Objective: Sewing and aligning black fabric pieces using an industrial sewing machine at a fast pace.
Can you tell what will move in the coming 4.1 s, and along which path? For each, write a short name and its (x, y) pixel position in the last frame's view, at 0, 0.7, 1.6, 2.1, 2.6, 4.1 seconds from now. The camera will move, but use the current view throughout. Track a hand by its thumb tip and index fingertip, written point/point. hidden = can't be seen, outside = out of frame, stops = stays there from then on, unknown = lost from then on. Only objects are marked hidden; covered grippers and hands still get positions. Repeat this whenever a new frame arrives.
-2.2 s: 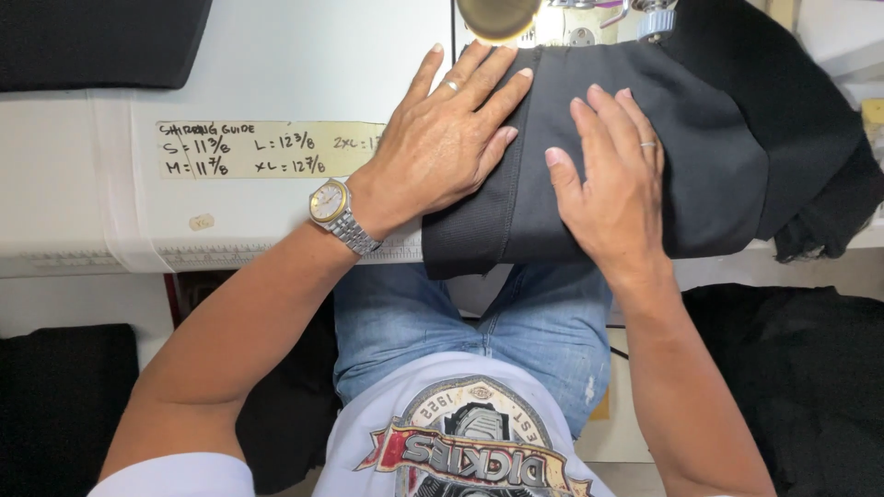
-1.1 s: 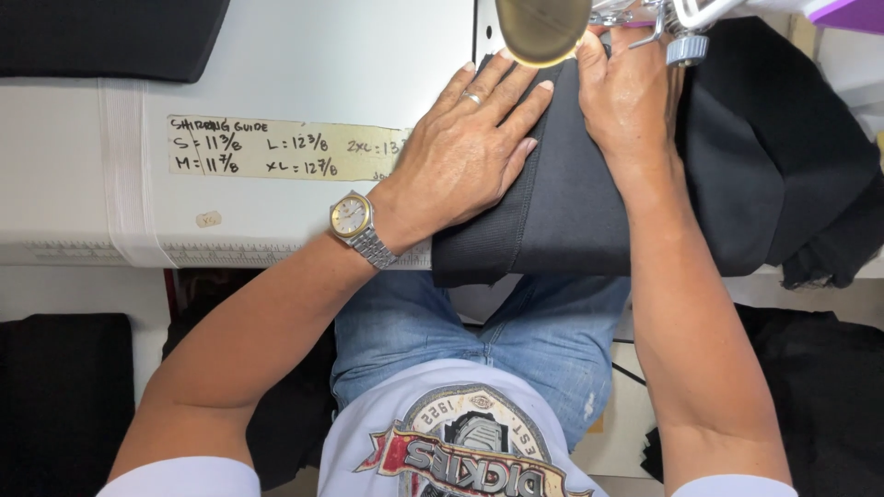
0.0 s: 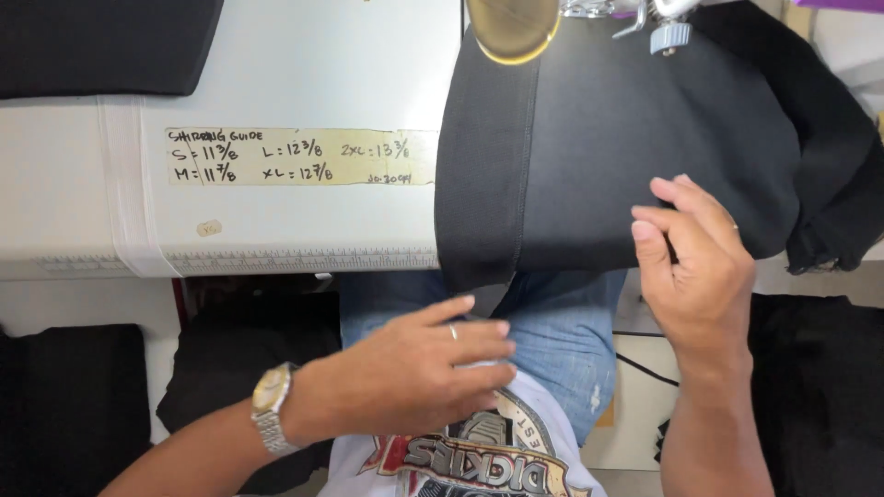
black fabric panel with sewn ribbed band: (601, 152) (592, 153) (584, 142) (593, 163) (593, 134) (573, 59)
left hand: (494, 401)/(503, 377) (529, 203)/(545, 151) (517, 159)/(541, 102) (485, 270)/(492, 260) (515, 219)/(534, 199) (492, 112)/(526, 115)
right hand: (649, 218)/(640, 215) (567, 176)/(587, 115) (574, 123)/(598, 66) (631, 267)/(622, 265) (554, 191)/(577, 155) (573, 91)/(586, 63)

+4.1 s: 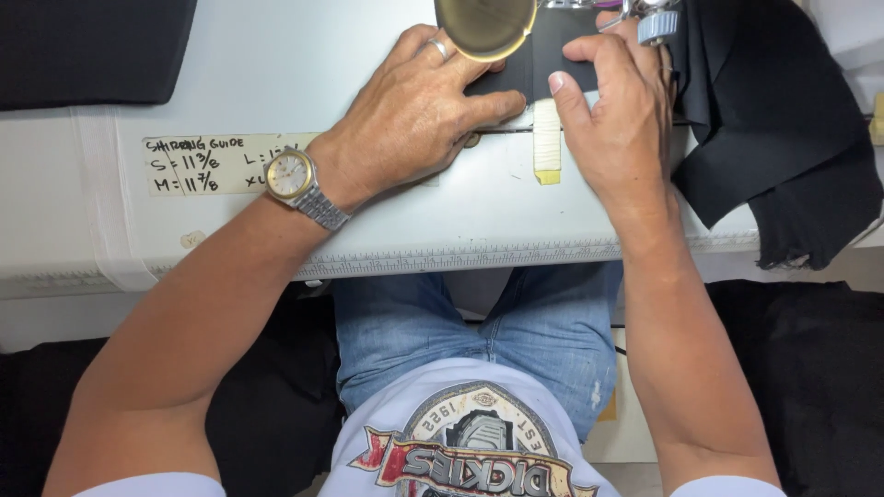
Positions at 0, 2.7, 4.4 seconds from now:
black fabric panel with sewn ribbed band: (559, 48) outside (883, 447)
plain black fabric panel: (90, 50) hidden outside
left hand: (479, 107)/(513, 108) outside outside
right hand: (561, 81)/(574, 52) outside (453, 178)/(446, 160)

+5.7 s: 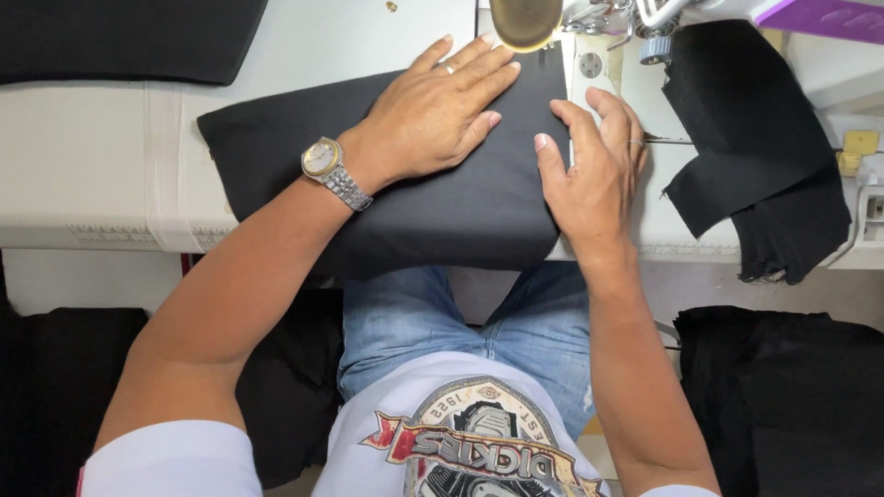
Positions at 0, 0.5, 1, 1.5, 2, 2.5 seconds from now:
plain black fabric panel: (407, 179) (392, 158) stops
black ribbed fabric strip: (746, 166) (746, 166) (794, 173) (830, 200) (587, 236) (525, 185)
left hand: (500, 118)/(516, 68) (309, 117)/(310, 83) (500, 256)/(519, 236) (751, 247)/(779, 172) (586, 209)/(571, 206) (539, 71)/(523, 81)
right hand: (543, 142)/(556, 110) (616, 264)/(611, 260) (826, 187)/(821, 184) outside (561, 281)/(555, 272) (533, 268)/(534, 274)

